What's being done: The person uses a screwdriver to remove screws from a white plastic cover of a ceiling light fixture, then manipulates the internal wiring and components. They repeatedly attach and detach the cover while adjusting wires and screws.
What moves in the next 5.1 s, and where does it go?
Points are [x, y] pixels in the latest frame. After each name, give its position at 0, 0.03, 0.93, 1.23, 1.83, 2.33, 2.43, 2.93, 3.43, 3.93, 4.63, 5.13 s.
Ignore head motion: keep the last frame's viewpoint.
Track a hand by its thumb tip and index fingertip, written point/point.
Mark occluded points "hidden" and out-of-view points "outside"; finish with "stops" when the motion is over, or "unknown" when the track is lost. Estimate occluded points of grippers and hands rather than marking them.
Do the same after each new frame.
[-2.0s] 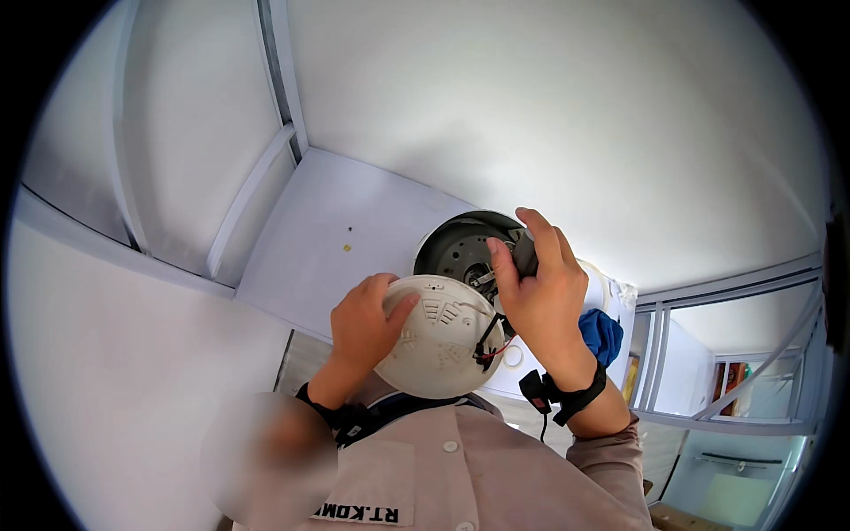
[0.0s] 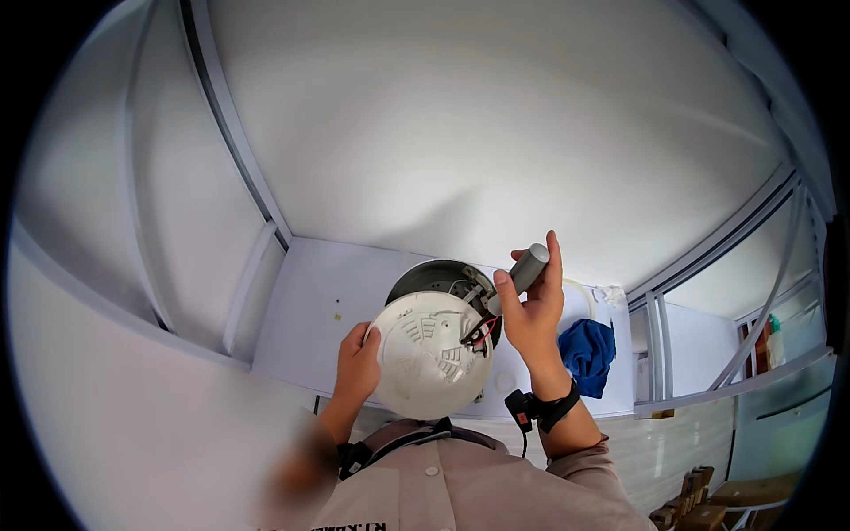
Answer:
gray-handled screwdriver with long black shaft: [510, 288] [510, 286] [522, 302] [522, 307] [524, 304] [528, 298] [526, 295] [525, 314] [530, 409] [495, 437] [464, 440] [467, 432]
left hand: [376, 331]/[383, 327] [376, 333]/[382, 329] [449, 367]/[452, 354] [453, 363]/[454, 353] [455, 357]/[451, 352] [462, 357]/[456, 351] [466, 358]/[460, 354] [469, 364]/[467, 357] [464, 365]/[467, 360] [458, 368]/[461, 364] stops
right hand: [499, 276]/[547, 235] [499, 275]/[546, 234] [527, 281]/[566, 271] [528, 285]/[569, 275] [535, 278]/[569, 270] [537, 272]/[577, 263] [531, 269]/[572, 256] [527, 290]/[573, 273] [530, 430]/[574, 418] [496, 468]/[519, 456] [464, 468]/[470, 447] [467, 459]/[470, 441]

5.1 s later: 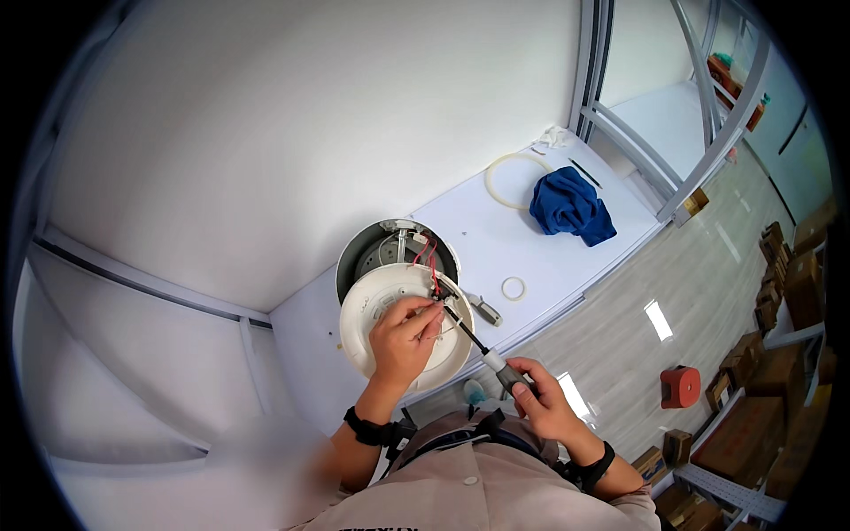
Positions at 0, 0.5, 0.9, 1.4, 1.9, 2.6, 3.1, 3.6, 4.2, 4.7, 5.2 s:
gray-handled screwdriver with long black shaft: [495, 362] [490, 352] [487, 336] [485, 321] [485, 322] [489, 322] [493, 316] [491, 311] [491, 301] [491, 290] [492, 286]
left hand: [438, 315]/[437, 305] [430, 310]/[429, 296] [417, 309]/[416, 293] [407, 312]/[408, 290] [409, 315]/[412, 292] [412, 316]/[415, 294] [412, 318]/[415, 296] [416, 316]/[417, 296] [414, 316]/[413, 294] [423, 322]/[407, 295] [423, 321]/[406, 295]
right hand: [513, 388]/[506, 367] [509, 376]/[502, 353] [504, 360]/[499, 337] [500, 347]/[496, 323] [502, 346]/[498, 324] [507, 347]/[503, 325] [512, 336]/[510, 316] [514, 322]/[522, 297] [526, 312]/[527, 291] [529, 313]/[533, 276] [529, 304]/[535, 272]

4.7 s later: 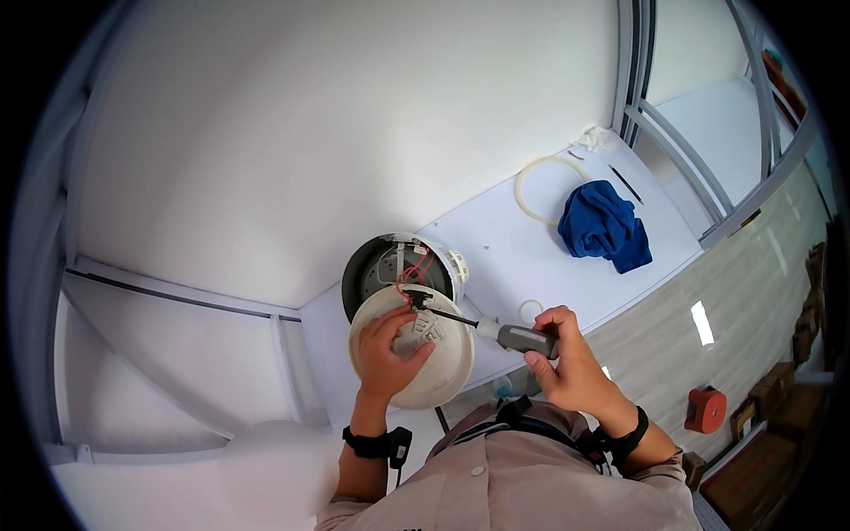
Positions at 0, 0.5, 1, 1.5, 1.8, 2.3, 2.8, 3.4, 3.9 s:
gray-handled screwdriver with long black shaft: [491, 331] [491, 329] [491, 333] [501, 324] [502, 324] [501, 319] [499, 319] [494, 316] [489, 311]
left hand: [429, 346]/[415, 319] [429, 344]/[414, 318] [426, 339]/[412, 320] [424, 318]/[414, 319] [422, 314]/[411, 316] [420, 309]/[409, 309] [415, 310]/[406, 309] stops
right hand: [528, 357]/[537, 321] [528, 351]/[539, 318] [531, 346]/[538, 321] [540, 327]/[544, 315] [546, 324]/[542, 319] [545, 323]/[541, 313] [535, 332]/[537, 310] [533, 329]/[542, 300] [531, 312]/[536, 294]

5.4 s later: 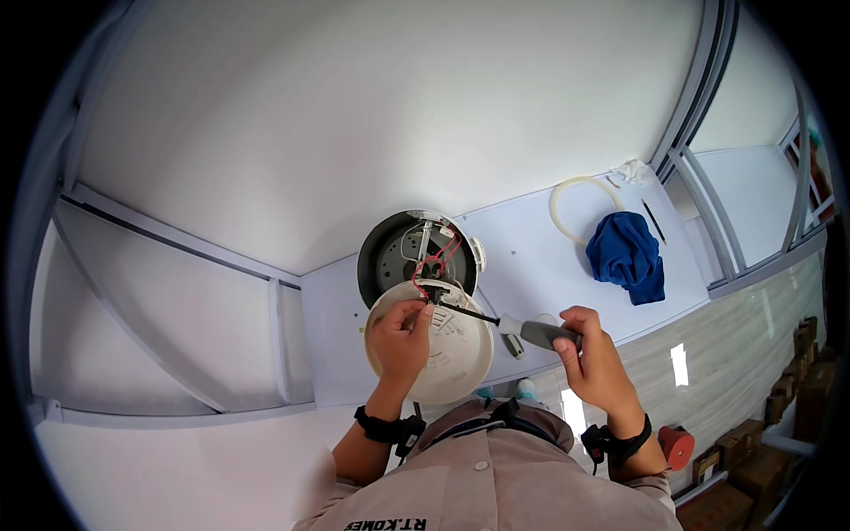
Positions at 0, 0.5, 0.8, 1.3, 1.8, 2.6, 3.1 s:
gray-handled screwdriver with long black shaft: [514, 328] [511, 323] [512, 323] [517, 320] [517, 316] [519, 309] [527, 306]
right hand: [553, 347]/[564, 318] [552, 344]/[564, 313] [551, 340]/[563, 308] [556, 322]/[562, 308] [560, 323]/[569, 306] [557, 322]/[567, 304] [567, 300]/[566, 298]

